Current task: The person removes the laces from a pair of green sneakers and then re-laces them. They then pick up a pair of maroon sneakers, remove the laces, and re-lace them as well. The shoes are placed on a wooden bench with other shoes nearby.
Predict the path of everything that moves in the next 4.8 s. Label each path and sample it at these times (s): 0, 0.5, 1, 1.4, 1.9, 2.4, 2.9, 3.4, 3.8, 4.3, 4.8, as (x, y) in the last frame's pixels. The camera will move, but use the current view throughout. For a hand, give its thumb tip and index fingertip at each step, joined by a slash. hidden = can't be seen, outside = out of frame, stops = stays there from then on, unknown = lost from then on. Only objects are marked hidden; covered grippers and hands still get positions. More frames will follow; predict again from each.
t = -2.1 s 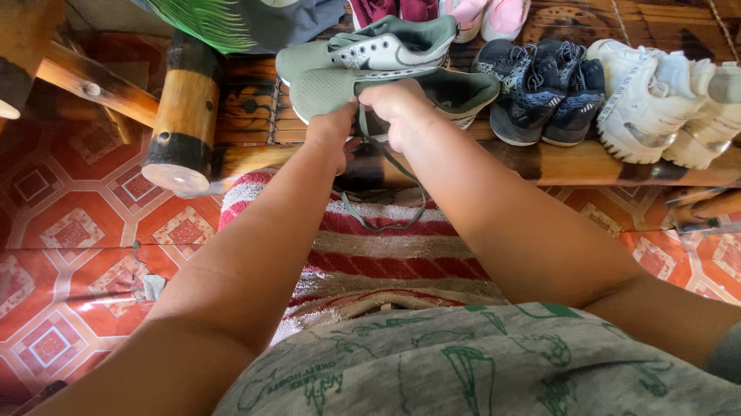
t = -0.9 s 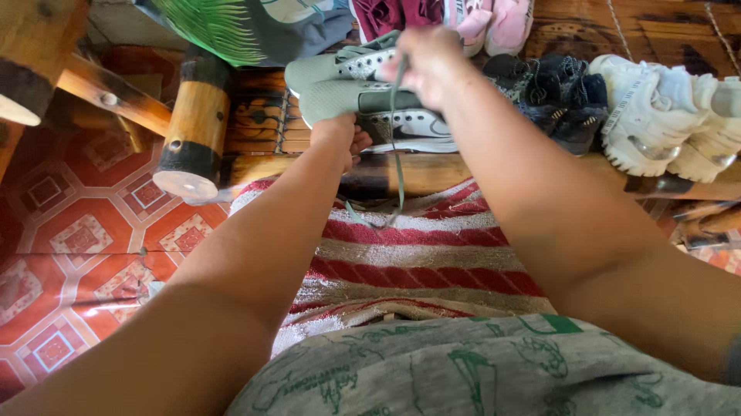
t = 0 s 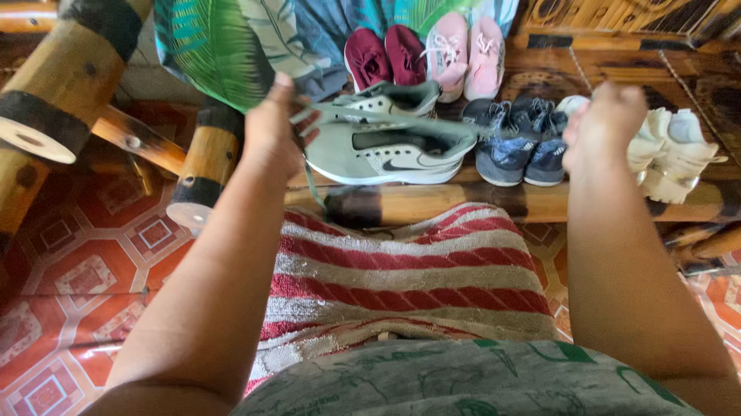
green sneaker: (390, 154) (390, 154) (390, 154) (390, 154) (390, 154) (390, 154) (364, 141) (350, 147) (345, 152) (340, 168) (332, 184)
green sneaker: (376, 104) (376, 104) (376, 104) (376, 104) (376, 104) (376, 104) (376, 104) (376, 90) (366, 105) (378, 125) (391, 179)
green shoelace: (399, 120) (403, 123) (407, 127) (385, 124) (359, 131) (384, 135) (374, 132) hidden hidden hidden hidden
left hand: (282, 73)/(297, 87) (398, 28)/(401, 69) (251, 144)/(242, 151) (420, 148)/(399, 106) (299, 57)/(330, 77) (342, 80)/(371, 102) (373, 171)/(369, 153) (333, 141)/(335, 130) (370, 149)/(368, 127) (382, 170)/(365, 152) (371, 202)/(364, 191)
right hand: (604, 88)/(606, 97) (379, 120)/(375, 92) (449, 96)/(438, 103) (391, 99)/(382, 76) (405, 160)/(405, 141) (396, 158)/(399, 114) (402, 131)/(398, 119) (412, 110)/(414, 98) (417, 123)/(405, 113) (389, 174)/(385, 158) (415, 176)/(415, 175)

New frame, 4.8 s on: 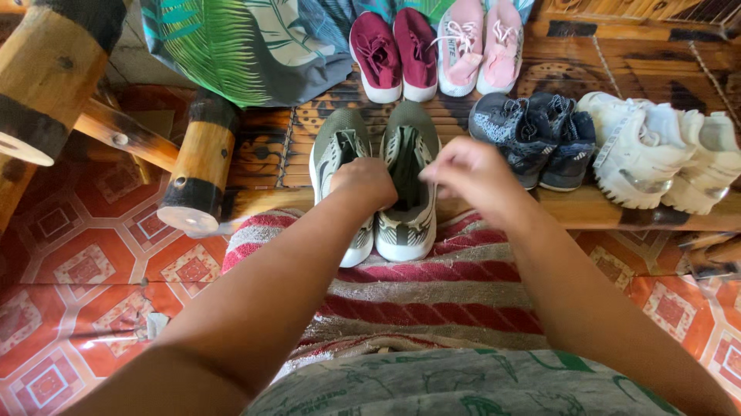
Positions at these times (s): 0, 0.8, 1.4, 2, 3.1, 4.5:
green sneaker: (343, 179) (305, 2) (304, 15) (296, 32) stops
green sneaker: (408, 179) (367, 2) (351, 20) (348, 42) stops
maroon sneaker: (376, 55) (376, 55) (376, 55) (376, 55) (403, 25) (372, 168)
maroon sneaker: (417, 53) (417, 53) (417, 53) (417, 53) (460, 77) (419, 182)
maroon shoelace: (376, 50) (376, 50) (376, 50) (376, 50) hidden (364, 175)
left hand: (384, 199)/(376, 185) (336, 35)/(327, 18) (340, 52)/(321, 21) (440, 111)/(440, 62) (452, 76)/(444, 68) (397, 250)/(369, 198)
right hand: (433, 173)/(434, 172) (404, 178)/(410, 183) (402, 176)/(407, 182) (402, 175)/(407, 178) (390, 178)/(396, 177) (419, 212)/(444, 175)

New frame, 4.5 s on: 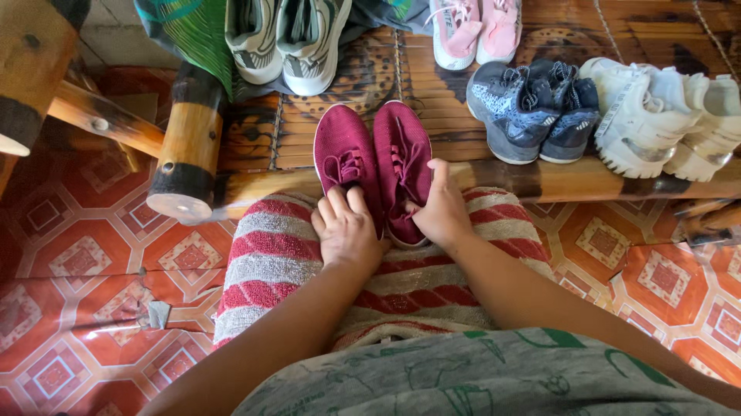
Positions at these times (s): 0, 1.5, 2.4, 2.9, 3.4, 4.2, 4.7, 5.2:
green sneaker: (313, 38) (313, 38) (313, 38) (313, 38) (313, 38) (350, 11) (359, 52) (294, 54)
maroon sneaker: (346, 162) (312, 99) (322, 76) (322, 76) (322, 76) (322, 76) (322, 76) (399, 92)
maroon sneaker: (404, 171) (391, 146) (321, 72) (297, 83) (296, 83) (269, 117) (301, 127) (327, 85)
maroon shoelace: (345, 166) (316, 92) hidden hidden hidden (325, 131) (325, 131) (392, 109)
left hand: (385, 242)/(353, 190) (265, 130)/(257, 94) (306, 121)/(287, 87) (292, 130)/(267, 90) (306, 127)/(281, 110) (258, 135)/(252, 149) (289, 149)/(284, 148) (311, 114)/(312, 107)
right hand: (406, 202)/(430, 162) (415, 173)/(420, 140) (342, 143)/(352, 111) (335, 149)/(347, 115) (345, 83)/(339, 49) (304, 34)/(314, 13) (307, 45)/(317, 33) (424, 112)/(442, 95)

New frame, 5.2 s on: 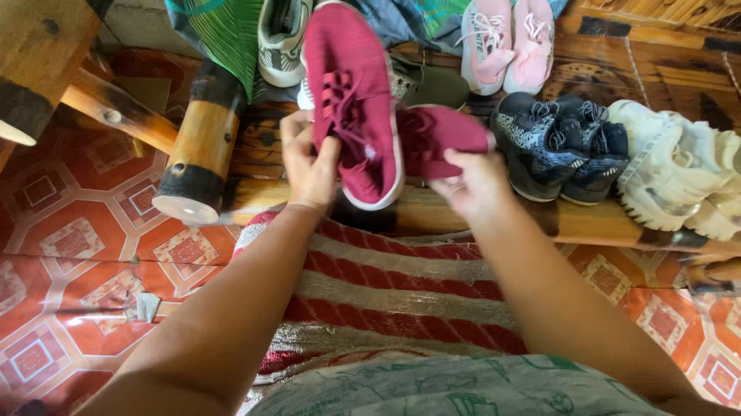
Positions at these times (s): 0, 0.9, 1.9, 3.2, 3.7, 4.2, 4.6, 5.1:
maroon sneaker: (434, 141) (431, 106) (416, 105) stops
maroon sneaker: (353, 106) (367, 98) (351, 94) (348, 86) stops
maroon shoelace: (417, 136) (431, 103) (418, 93) (411, 96) (415, 99) (404, 103) (411, 99) (412, 93)
left hand: (333, 135)/(336, 128) (353, 128)/(338, 113) (337, 140)/(322, 134) (412, 126)/(410, 100) (407, 120)/(410, 105) (390, 107)/(393, 110) (402, 111)/(385, 94) (405, 118)/(400, 111)
right hand: (449, 142)/(469, 126) (422, 127)/(455, 89) (405, 111)/(431, 78) (422, 114)/(427, 113) (432, 112)/(427, 114) (425, 111)/(432, 93) (416, 115)/(417, 110) (417, 115)/(419, 109)

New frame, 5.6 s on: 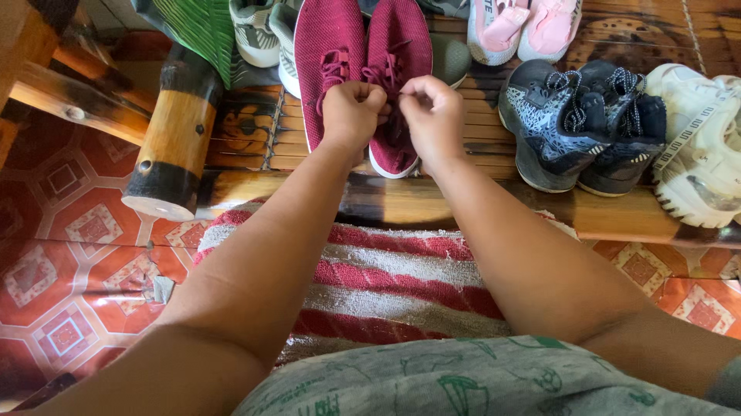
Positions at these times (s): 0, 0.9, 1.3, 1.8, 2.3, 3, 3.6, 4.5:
left hand: (384, 92)/(387, 94) (392, 107)/(383, 93) (393, 95)/(385, 98) (395, 86)/(394, 100) (395, 97)/(390, 110) (394, 93)/(390, 107) (390, 93)/(386, 96) (360, 62)/(371, 61)
right hand: (402, 97)/(401, 94) (403, 104)/(402, 91) (403, 95)/(402, 93) (402, 97)/(410, 95) (409, 103)/(415, 102) (417, 100)/(418, 94) (469, 108)/(480, 91) (396, 112)/(411, 90)

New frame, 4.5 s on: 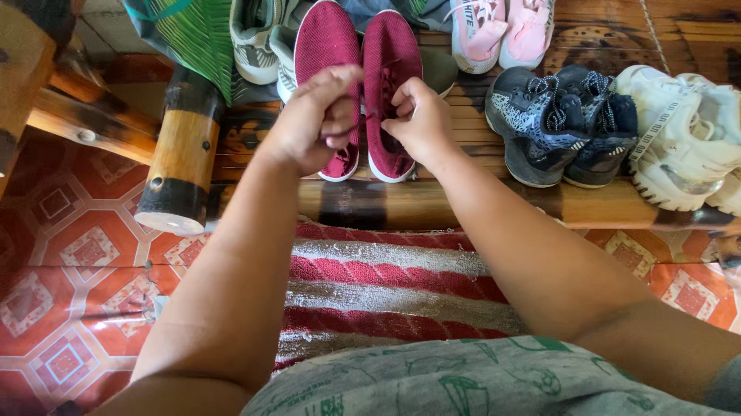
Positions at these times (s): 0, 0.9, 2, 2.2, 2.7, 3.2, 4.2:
left hand: (352, 82)/(361, 81) (376, 116)/(380, 93) (362, 88)/(357, 88) (366, 91)/(359, 88) (349, 63)/(336, 52) (371, 92)/(381, 74) (383, 122)/(386, 103)
right hand: (385, 126)/(398, 105) (384, 114)/(395, 104) (391, 100)/(388, 93) (391, 101)/(390, 96) (393, 105)/(392, 99) (397, 98)/(395, 94) (407, 83)/(401, 87)

